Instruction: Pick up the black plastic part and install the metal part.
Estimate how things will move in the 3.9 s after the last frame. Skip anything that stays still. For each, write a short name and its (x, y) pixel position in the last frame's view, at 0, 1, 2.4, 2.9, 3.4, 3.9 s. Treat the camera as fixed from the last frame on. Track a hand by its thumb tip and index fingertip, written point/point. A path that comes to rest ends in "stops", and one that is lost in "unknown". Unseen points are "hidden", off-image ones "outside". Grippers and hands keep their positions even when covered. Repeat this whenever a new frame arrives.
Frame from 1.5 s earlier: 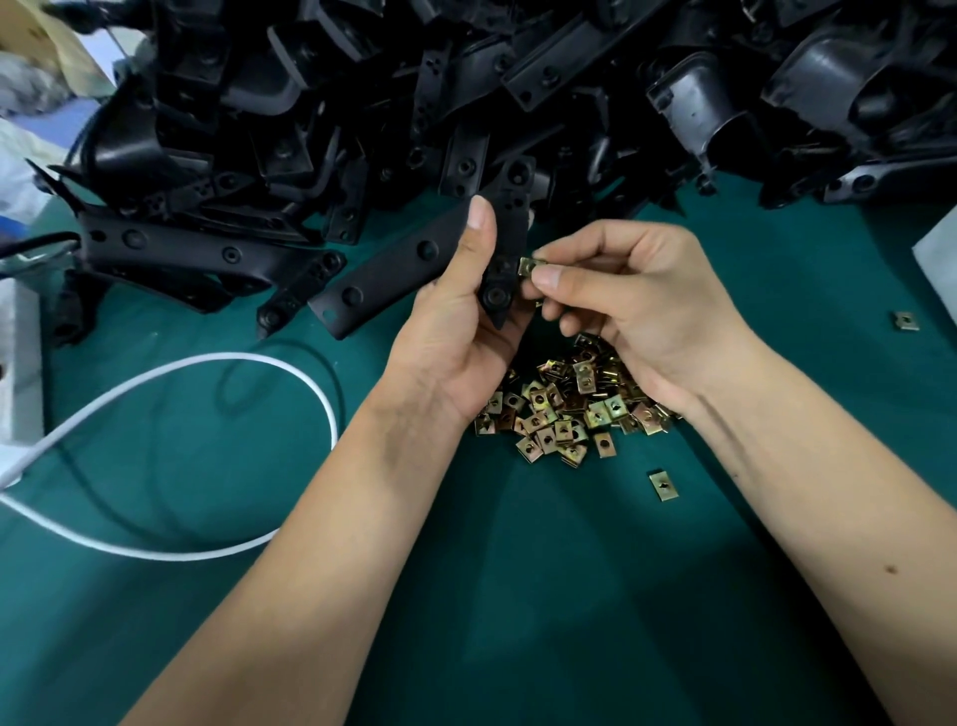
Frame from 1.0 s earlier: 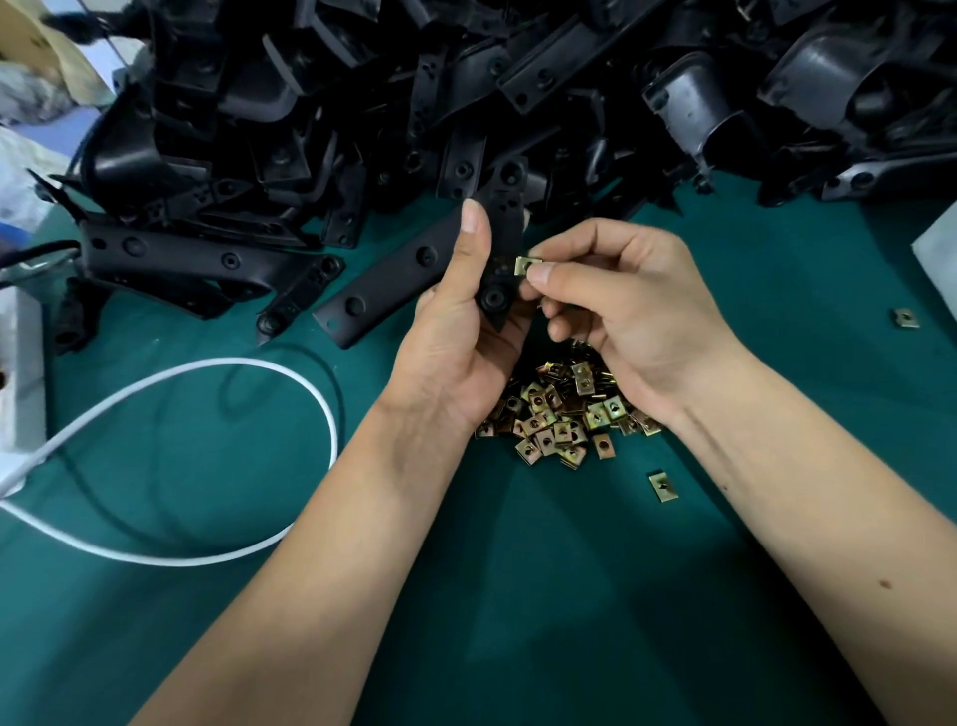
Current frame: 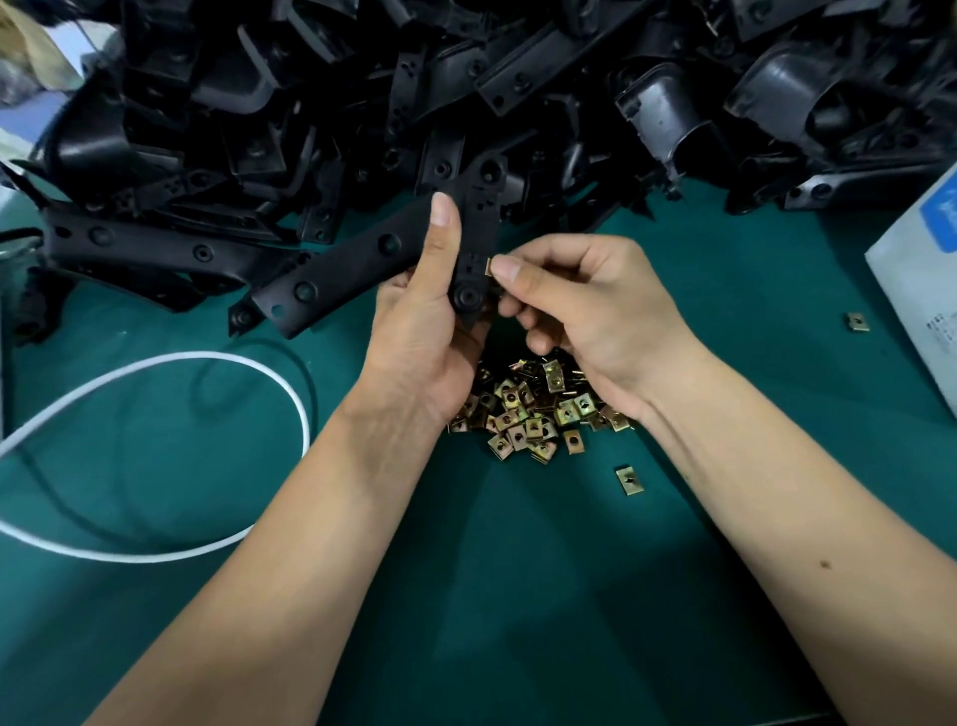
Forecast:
black plastic bracket: (389, 250) (330, 252) (410, 249) (405, 250) (418, 251) (481, 250)
brass clip nut: (490, 266) (417, 240) (501, 284) (494, 281) (511, 293) hidden
brass clip nut: hidden (507, 303) (534, 225) (527, 226) (529, 232) hidden
left hand: (461, 205)/(491, 259) (385, 189)/(415, 220) (489, 219)/(510, 226) (484, 218)/(505, 231) (508, 230)/(524, 246) (531, 224)/(516, 211)
right hand: (498, 275)/(495, 289) (518, 301)/(511, 278) (540, 238)/(534, 224) (539, 234)/(535, 221) (536, 240)/(555, 201) (557, 222)/(552, 239)

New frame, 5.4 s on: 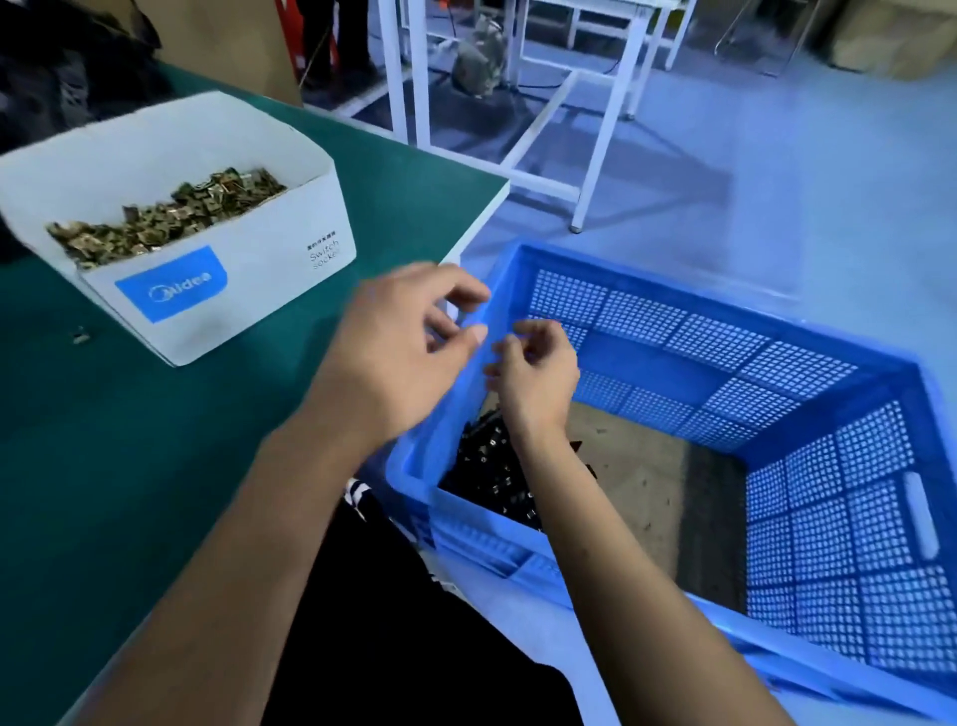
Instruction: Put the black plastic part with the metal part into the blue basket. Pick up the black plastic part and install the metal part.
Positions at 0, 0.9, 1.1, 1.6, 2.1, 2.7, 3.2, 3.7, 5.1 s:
left hand: (473, 326)/(484, 300) outside outside outside outside outside outside outside outside
right hand: (515, 342)/(513, 333) outside outside outside outside outside outside outside outside

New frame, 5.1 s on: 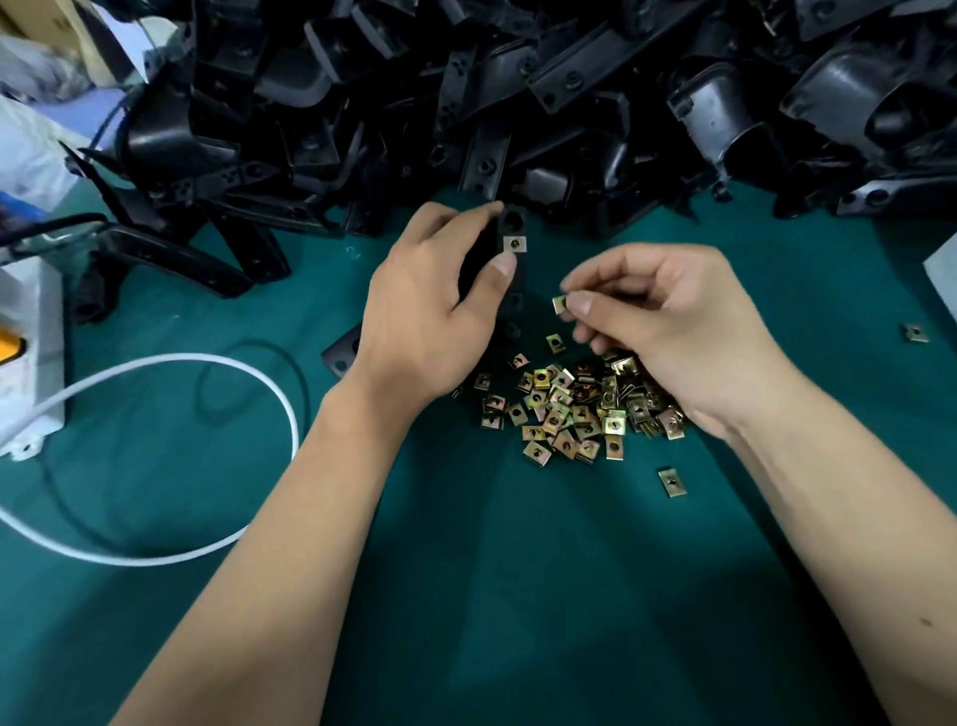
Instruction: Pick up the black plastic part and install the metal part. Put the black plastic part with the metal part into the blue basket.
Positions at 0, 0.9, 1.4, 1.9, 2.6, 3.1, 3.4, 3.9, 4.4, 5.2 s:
black plastic bracket: (467, 272) (471, 275) (475, 271) (476, 274) (486, 286) (492, 296) (481, 295) (478, 300) (589, 240) outside
brass clip nut: (514, 242) (524, 238) (527, 226) (522, 227) (542, 240) (542, 266) (527, 265) (511, 268) hidden hidden
brass clip nut: (562, 305) (538, 303) (550, 290) (545, 288) (538, 303) (528, 315) (523, 321) (508, 323) hidden hidden
left hand: (500, 251)/(493, 213) (487, 221)/(495, 199) (484, 209)/(492, 214) (486, 211)/(484, 191) (508, 217)/(509, 187) (487, 222)/(479, 228) (468, 219)/(465, 241) (453, 219)/(439, 243) (548, 200)/(554, 151) outside
right hand: (573, 302)/(567, 292) (548, 306)/(550, 295) (558, 295)/(559, 280) (551, 292)/(555, 281) (551, 302)/(555, 262) (579, 286)/(539, 267) (549, 298)/(529, 266) (538, 334)/(523, 337) (600, 253)/(609, 265) outside

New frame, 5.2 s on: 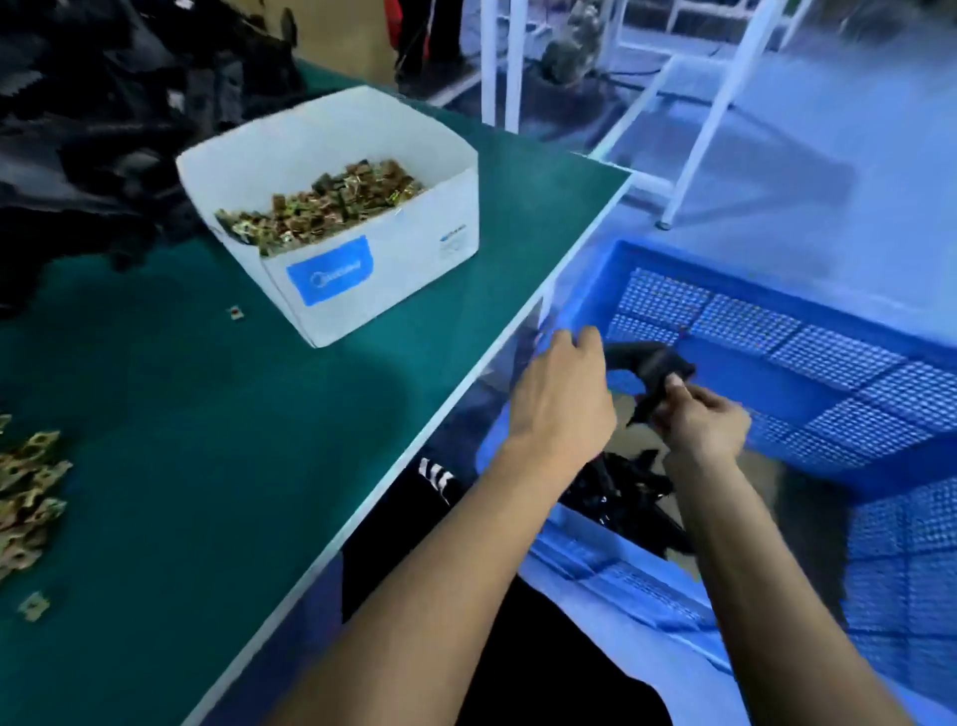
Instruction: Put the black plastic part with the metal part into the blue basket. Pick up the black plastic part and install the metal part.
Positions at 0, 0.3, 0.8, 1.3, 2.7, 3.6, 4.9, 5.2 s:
black plastic bracket: (636, 364) (608, 458) hidden hidden hidden hidden hidden hidden
left hand: (593, 377)/(589, 350) (552, 464)/(550, 447) (561, 364)/(582, 351) outside outside outside outside outside
right hand: (665, 379)/(664, 394) (647, 490)/(652, 485) (634, 295)/(625, 286) outside outside outside outside outside

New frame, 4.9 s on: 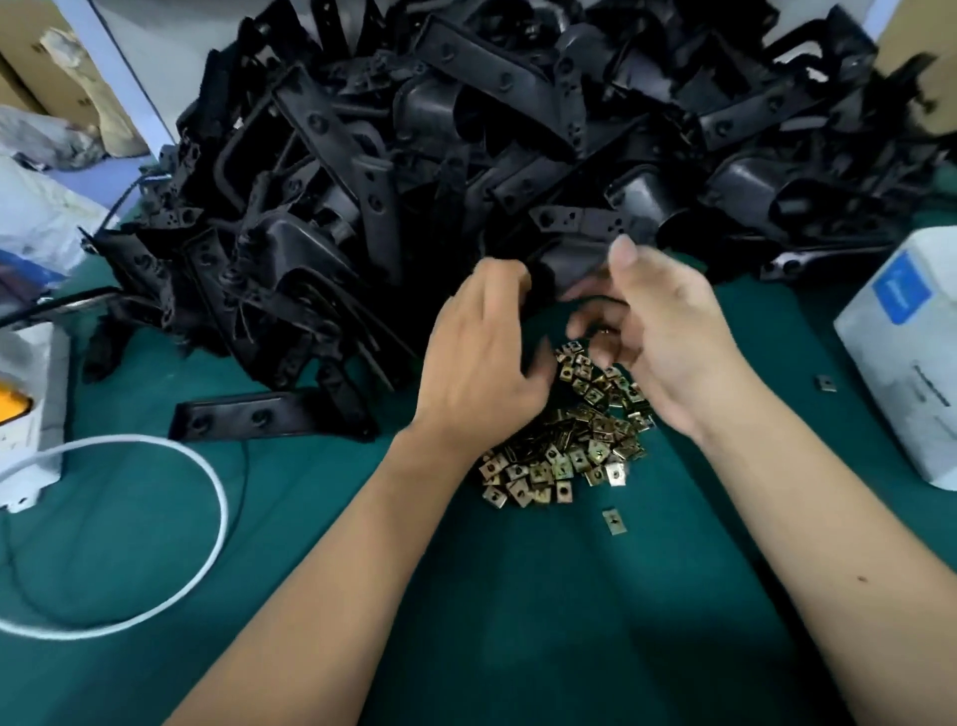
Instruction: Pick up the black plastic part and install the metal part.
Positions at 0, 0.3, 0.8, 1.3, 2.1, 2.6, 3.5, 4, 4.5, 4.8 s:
black plastic bracket: (553, 262) (495, 225) (502, 303) (502, 312) (500, 325) (511, 336) (488, 317) (509, 334) (519, 343) (523, 351)
brass clip nut: hidden hidden (549, 373) (563, 335) (561, 320) (554, 336) (533, 304) (554, 335) (563, 350) (567, 360)
left hand: (535, 338)/(520, 299) (473, 282)/(489, 268) (493, 332)/(504, 307) (513, 323)/(509, 294) (540, 357)/(510, 258) (552, 376)/(521, 268) (527, 335)/(496, 254) (543, 357)/(525, 271) (555, 378)/(539, 277) (556, 392)/(543, 289)
right hand: (612, 243)/(583, 280) (568, 364)/(570, 336) (543, 381)/(543, 356) (567, 337)/(562, 334) (570, 324)/(571, 320) (559, 333)/(586, 320) (543, 363)/(555, 355) (584, 307)/(572, 294) (585, 301)/(582, 294) (581, 313)/(589, 299)

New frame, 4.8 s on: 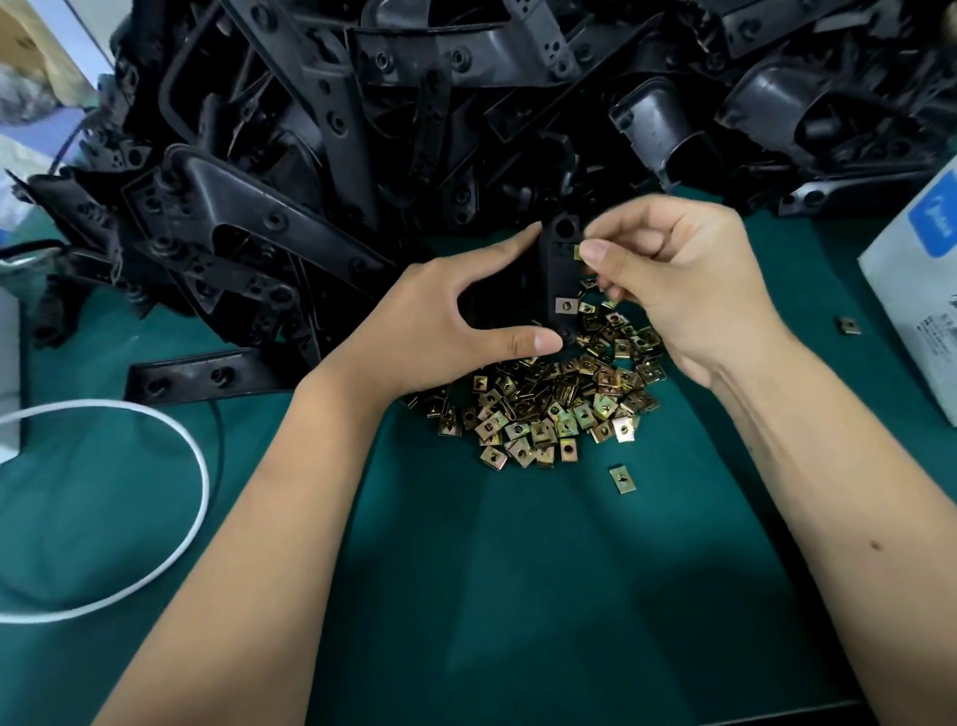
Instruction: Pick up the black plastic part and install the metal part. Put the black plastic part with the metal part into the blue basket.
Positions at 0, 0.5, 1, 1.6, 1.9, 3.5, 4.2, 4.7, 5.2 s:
black plastic bracket: (517, 296) (524, 304) (507, 271) (529, 290) (552, 257) hidden hidden hidden hidden
black plastic bracket: (235, 216) (235, 216) (235, 216) (235, 216) (235, 216) (235, 216) (235, 216) (226, 221) (409, 207)
brass clip nut: (567, 305) (572, 319) (554, 275) (551, 311) hidden hidden hidden hidden hidden
brass clip nut: (580, 251) (570, 264) (541, 225) (573, 253) (593, 235) hidden hidden hidden hidden
brass clip nut: hidden hidden hidden hidden hidden hidden hidden (497, 309) (571, 299)
left hand: (556, 341)/(539, 225) (563, 355)/(549, 233) (564, 307)/(502, 199) (588, 328)/(532, 203) (594, 313)/(546, 172) outside (346, 213)/(309, 167) (238, 199)/(191, 163) (402, 192)/(374, 101)
right hand: (582, 252)/(591, 234) (574, 263)/(603, 232) (573, 253)/(570, 303) (545, 259)/(570, 239) (560, 254)/(592, 228) outside (464, 417)/(474, 361) (507, 303)/(508, 320) (582, 270)/(575, 296)

